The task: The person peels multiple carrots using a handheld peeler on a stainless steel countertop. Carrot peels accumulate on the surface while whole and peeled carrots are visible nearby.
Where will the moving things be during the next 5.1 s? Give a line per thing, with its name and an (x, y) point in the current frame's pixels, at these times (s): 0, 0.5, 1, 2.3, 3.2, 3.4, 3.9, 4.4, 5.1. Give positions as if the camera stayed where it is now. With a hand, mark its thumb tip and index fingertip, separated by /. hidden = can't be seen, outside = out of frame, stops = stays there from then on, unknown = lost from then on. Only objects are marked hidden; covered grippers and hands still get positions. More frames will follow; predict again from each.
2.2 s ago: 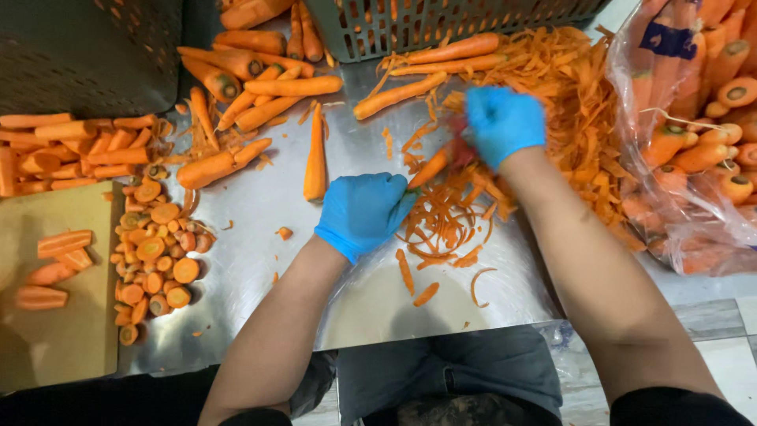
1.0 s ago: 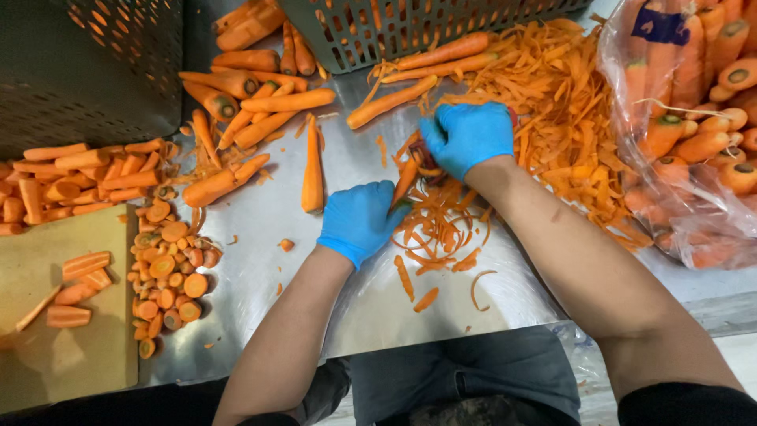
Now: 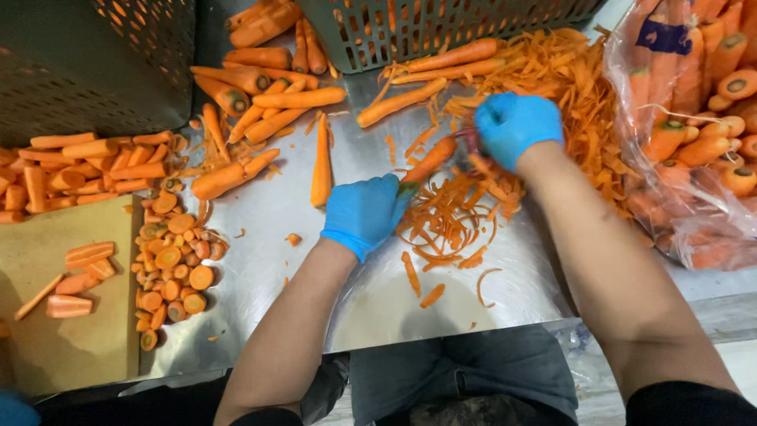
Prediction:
red handheld peeler: (472, 142) (474, 130) (500, 132) (462, 145) (430, 175) (456, 143) (446, 157) (435, 172) (492, 120)
short carrot: (429, 162) (431, 167) (440, 173) (430, 174) (414, 182) (428, 166) (407, 157) (419, 181) (422, 165)
left hand: (408, 195)/(389, 197) (400, 203)/(390, 204) (407, 206)/(394, 202) (402, 194)/(390, 224) (407, 192)/(392, 220) (403, 189)/(388, 212) (413, 185)/(394, 167) (416, 197)/(403, 179) (404, 183)/(395, 178)
right hand: (476, 119)/(480, 127) (480, 93)/(492, 104) (494, 87)/(503, 102) (460, 120)/(470, 126) (438, 147)/(444, 152) (461, 118)/(470, 124) (415, 162)/(428, 168) (442, 139)/(458, 146) (501, 73)/(511, 94)

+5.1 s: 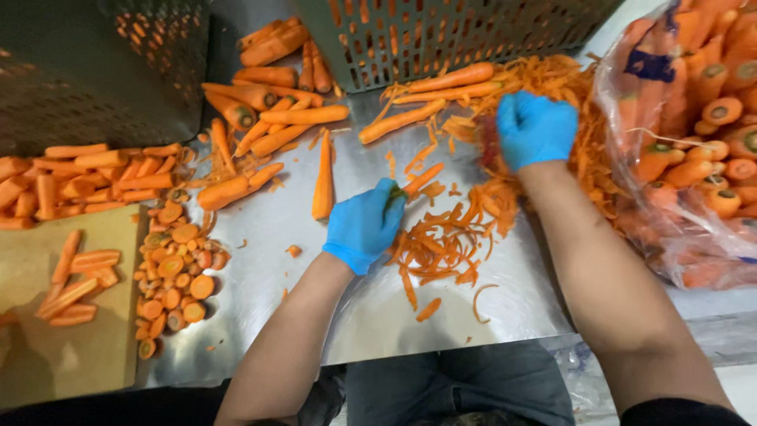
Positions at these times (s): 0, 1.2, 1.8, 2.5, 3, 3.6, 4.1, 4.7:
red handheld peeler: (490, 140) (463, 155) (425, 337) (504, 130) (457, 117) (449, 131) (474, 223) (471, 156)
short carrot: (421, 181) (311, 148) (314, 166) stops
long peeled carrot: (401, 121) (401, 121) (401, 121) (407, 133) (396, 158) (467, 192) (469, 229) (469, 114)
long unpeeled carrot: (452, 78) (452, 78) (452, 78) (452, 78) (443, 79) (417, 120) (402, 165) (420, 165)
slender peeled carrot: (448, 93) (448, 93) (448, 93) (448, 93) (432, 93) (409, 131) (419, 152) (419, 152)
small heap of carrot peels: (442, 239) (442, 239) (442, 239) (515, 201) hidden hidden hidden hidden
left hand: (404, 198)/(395, 193) (316, 170)/(291, 151) (373, 188)/(370, 142) (395, 197)/(394, 167) (391, 181)/(381, 158) (431, 211)/(453, 191) (392, 193)/(375, 188) (396, 197)/(393, 182)
right hand: (499, 95)/(508, 115) (471, 117)/(487, 130) (474, 370)/(415, 350) (489, 132)/(494, 126) (459, 125)/(457, 80) (465, 143)/(451, 113) (466, 255)/(429, 227) (478, 161)/(461, 132)

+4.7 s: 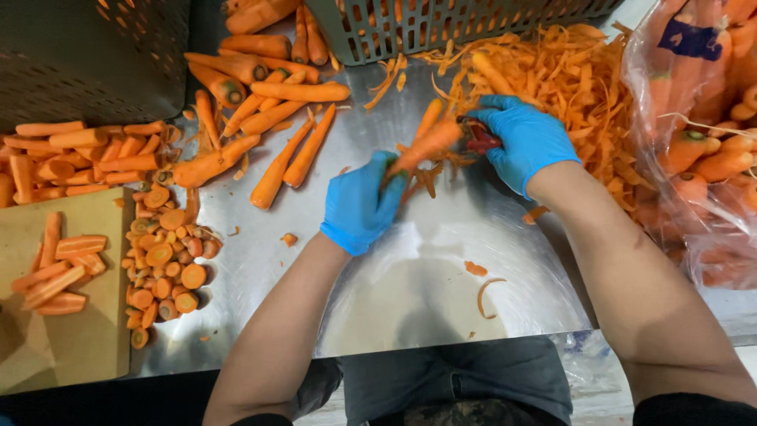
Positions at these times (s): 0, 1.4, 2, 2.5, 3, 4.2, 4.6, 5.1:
red handheld peeler: (478, 137) (440, 175) (433, 183) (438, 192) (439, 198) (499, 123) (468, 163) (471, 167)
long unpeeled carrot: (423, 148) (418, 183) (416, 195) (422, 211) (426, 213) (447, 171) (447, 187) (447, 182)
left hand: (397, 181)/(394, 165) (423, 200)/(404, 199) (425, 200)/(408, 208) (429, 219)/(408, 213) (422, 225)/(411, 221) (433, 197)/(415, 201) (434, 210)/(416, 205) (424, 207)/(413, 202)
right hand: (486, 143)/(469, 111) (455, 153)/(466, 158) (451, 151)/(459, 160) (451, 159)/(464, 164) (453, 170)/(463, 171) (503, 101)/(517, 109) (474, 138)/(478, 149) (476, 134)/(484, 140)

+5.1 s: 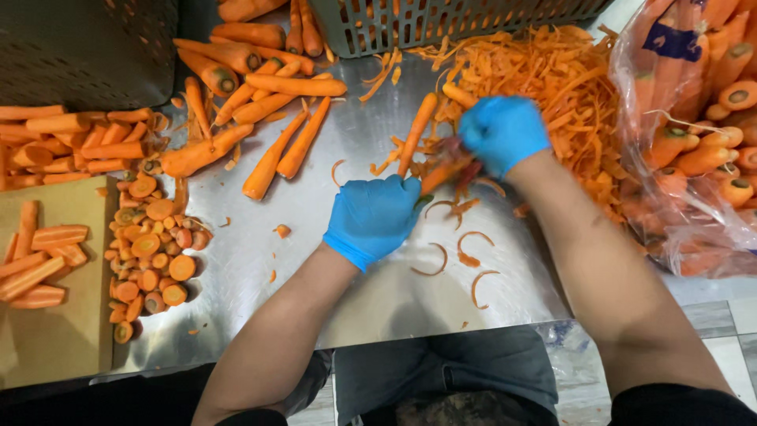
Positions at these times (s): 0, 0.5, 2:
red handheld peeler: (461, 163) (466, 159) (474, 150)
left hand: (416, 202)/(405, 197) (410, 201)/(407, 198) (419, 207)/(411, 174)
right hand: (467, 130)/(474, 136) (469, 128)/(475, 137) (480, 123)/(491, 131)

